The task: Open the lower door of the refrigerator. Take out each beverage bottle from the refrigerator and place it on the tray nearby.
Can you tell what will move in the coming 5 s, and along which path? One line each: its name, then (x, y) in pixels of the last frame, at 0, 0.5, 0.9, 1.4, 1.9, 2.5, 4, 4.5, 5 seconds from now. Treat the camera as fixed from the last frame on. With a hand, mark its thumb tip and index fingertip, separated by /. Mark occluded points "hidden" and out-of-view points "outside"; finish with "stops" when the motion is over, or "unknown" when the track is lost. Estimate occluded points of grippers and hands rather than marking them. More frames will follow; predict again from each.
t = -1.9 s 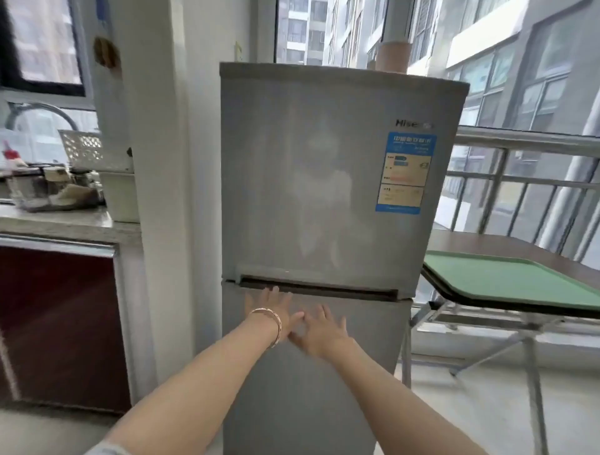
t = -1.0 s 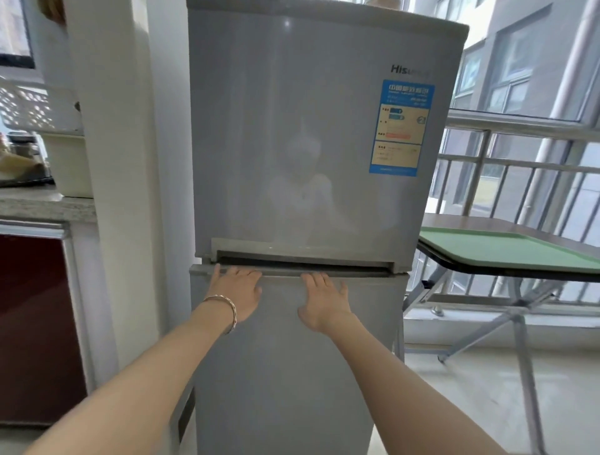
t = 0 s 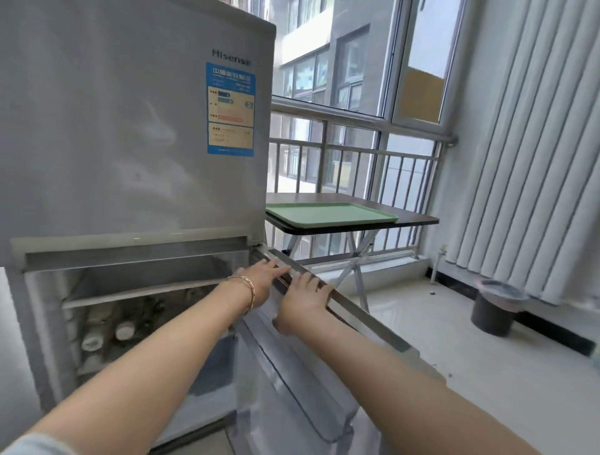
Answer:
grey lower refrigerator door: (309, 375) (351, 356) (354, 367) (326, 321) stops
green-capped water bottle with green and white label: hidden (200, 308) (200, 308) (200, 308) (196, 304) (196, 297) (279, 173) stops
left hand: (257, 284)/(290, 263) (295, 295)/(323, 261) (303, 271)/(303, 250) (185, 315)/(185, 307) (177, 323)/(182, 316) (186, 312)/(185, 297) (288, 175)/(276, 177) (299, 174)/(294, 184) (224, 244)/(219, 256)
right hand: (277, 316)/(302, 271) (319, 308)/(330, 260) (319, 280)/(321, 262) (201, 320)/(201, 306) (193, 322)/(209, 301) (184, 299)/(190, 286) (278, 196)/(284, 186) (293, 185)/(294, 183) (212, 264)/(210, 266)

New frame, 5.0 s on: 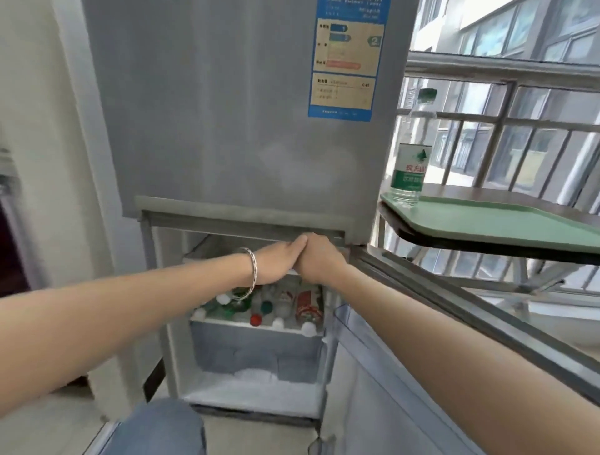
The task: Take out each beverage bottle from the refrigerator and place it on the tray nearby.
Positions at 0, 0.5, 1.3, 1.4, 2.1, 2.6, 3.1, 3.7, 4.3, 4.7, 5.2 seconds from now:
green-capped clear water bottle without label: (268, 298) (268, 298) (265, 292) (265, 289) (338, 247) (461, 129) (456, 154) (448, 156) stops
pale drink bottle with white cap and green neck band: (226, 296) (226, 296) (226, 296) (226, 296) (226, 296) (226, 296) (226, 296) (226, 296) (226, 296) (226, 296) (230, 283)
left hand: (307, 235)/(305, 248) (275, 284)/(269, 302) (256, 306)/(262, 297) (265, 305)/(265, 295) (360, 211)/(362, 204) (504, 80)/(451, 74) (459, 164)/(451, 185) (447, 163)/(442, 187) (295, 254)/(294, 261) (239, 299)/(236, 300) (240, 293)/(226, 298)
right hand: (294, 257)/(294, 257) (257, 314)/(262, 309) (278, 295)/(269, 275) (270, 294)/(267, 270) (340, 171)/(352, 166) (428, 190)/(463, 165) (428, 198)/(457, 186) (449, 172)/(460, 171) (305, 246)/(305, 243) (243, 316)/(250, 297) (237, 323)/(240, 289)

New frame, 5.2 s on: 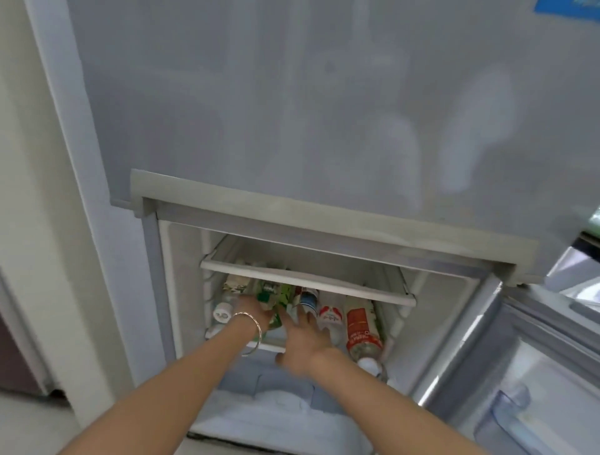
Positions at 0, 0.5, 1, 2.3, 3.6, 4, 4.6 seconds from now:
pale drink bottle with white cap and green neck band: (265, 295) (273, 301) (326, 388) outside outside stops
left hand: (279, 310)/(258, 314) (269, 293)/(264, 308) (350, 276)/(315, 295) outside (383, 274)/(389, 306) (254, 313)/(242, 314) (254, 301)/(237, 315)
right hand: (277, 357)/(279, 304) (296, 359)/(293, 297) (326, 398)/(326, 310) outside (404, 259)/(396, 253) (267, 335)/(281, 324) (262, 333)/(281, 314)

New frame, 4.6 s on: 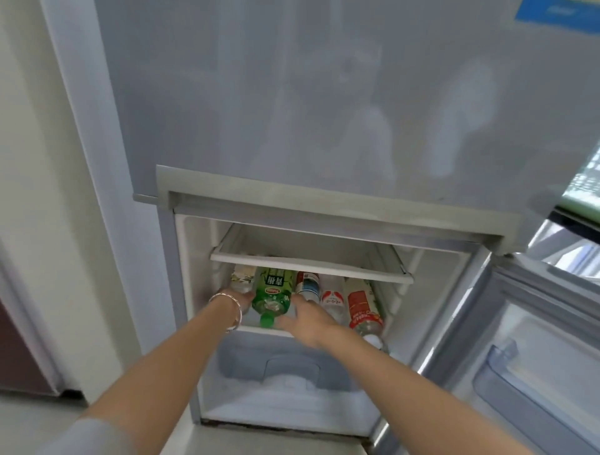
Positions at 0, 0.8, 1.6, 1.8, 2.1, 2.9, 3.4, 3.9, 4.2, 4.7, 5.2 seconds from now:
square clear bottle with white cap and yellow label: (241, 283) (249, 307) outside outside outside outside stops
white-capped water bottle with red and white label: (240, 309) (240, 309) (240, 309) (240, 309) (240, 309) (240, 309) (240, 309) (240, 309) (239, 295) (241, 290) (282, 331)
left hand: (261, 290)/(246, 304) (240, 282)/(229, 306) outside outside outside outside (520, 245)/(499, 275) (325, 333)/(315, 334) (249, 322)/(219, 309) (234, 307)/(231, 310) (288, 260)/(268, 285)
right hand: (274, 317)/(288, 300) (289, 340)/(295, 302) outside outside outside outside (502, 259)/(518, 282) (330, 346)/(332, 334) (300, 338)/(303, 318) (297, 333)/(297, 313) (286, 370)/(289, 335)

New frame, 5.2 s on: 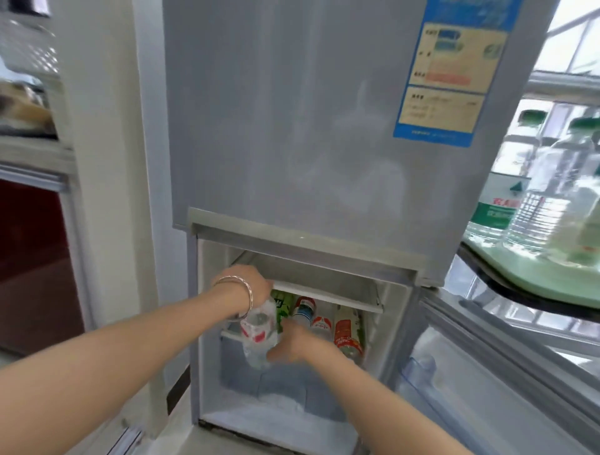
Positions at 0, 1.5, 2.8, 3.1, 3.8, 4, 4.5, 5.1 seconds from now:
white-capped water bottle with red and white label: (259, 330) (545, 186) hidden hidden (542, 180) stops
green plum tea bottle: (282, 306) hidden (273, 310) (270, 311) (257, 335) (282, 331) (512, 217) outside
left hand: (268, 277)/(253, 295) outside/(559, 174) (268, 329)/(260, 337) (273, 326)/(264, 333) (261, 292)/(251, 302) (308, 262)/(289, 284) (538, 74)/(499, 140) outside
right hand: (257, 360)/(269, 340) (590, 174)/(594, 175) (289, 353)/(291, 342) (293, 341)/(291, 333) (248, 357)/(282, 298) (272, 344)/(290, 304) (547, 206)/(571, 191) outside

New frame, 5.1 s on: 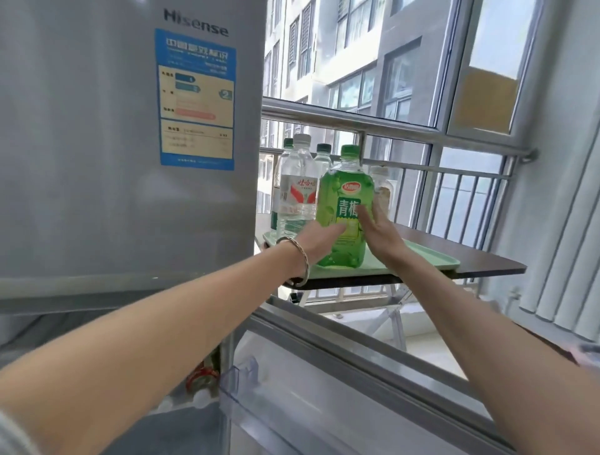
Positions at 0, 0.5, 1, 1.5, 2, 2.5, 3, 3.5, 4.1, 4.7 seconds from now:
red-capped water bottle with red label: (137, 376) (137, 376) (137, 376) (137, 376) (138, 374) (97, 399) (104, 378) (295, 216) (394, 199) (374, 199)
left hand: (349, 225)/(342, 237) (338, 251)/(333, 242) (190, 302)/(198, 318) (121, 408)/(111, 416) (147, 395)/(140, 409) (75, 388)/(69, 407) (155, 296)/(104, 310) (311, 153)/(280, 169) (384, 238)/(383, 251) (378, 233)/(376, 253)
right hand: (351, 203)/(356, 191) (327, 242)/(345, 221) (195, 265)/(192, 263) (132, 409)/(140, 386) (154, 408)/(158, 384) (116, 432)/(125, 381) (93, 414)/(110, 353) (269, 244)/(296, 224) (378, 216)/(407, 204) (372, 216)/(390, 211)

